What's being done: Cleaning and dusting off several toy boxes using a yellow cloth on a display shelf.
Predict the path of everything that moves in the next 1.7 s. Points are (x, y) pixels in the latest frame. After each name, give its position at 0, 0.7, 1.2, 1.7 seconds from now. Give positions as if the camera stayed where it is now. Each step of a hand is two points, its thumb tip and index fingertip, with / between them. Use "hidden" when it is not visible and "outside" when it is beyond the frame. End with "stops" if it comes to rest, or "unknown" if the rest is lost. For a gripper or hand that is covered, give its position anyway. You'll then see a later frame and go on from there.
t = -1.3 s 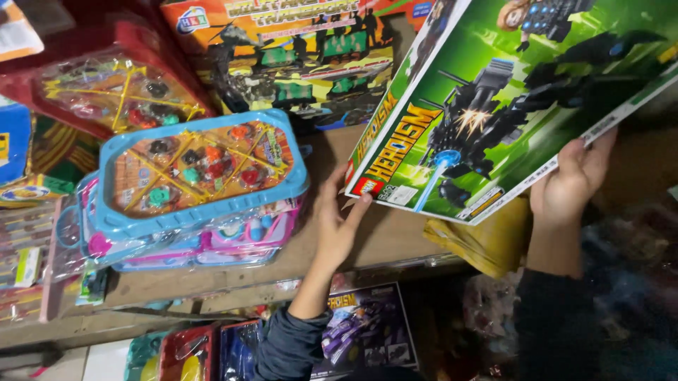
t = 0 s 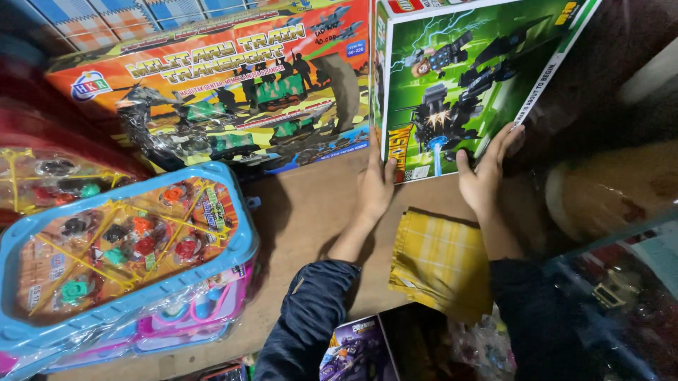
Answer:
green Heroism toy box: (471, 85) (476, 80) (475, 86) (465, 99)
left hand: (392, 160)/(368, 127) (392, 156)/(370, 123) (381, 156)/(363, 136) (376, 176)/(364, 153)
right hand: (461, 151)/(512, 122) (496, 150)/(507, 132) (501, 153)/(502, 132) (497, 151)/(498, 126)

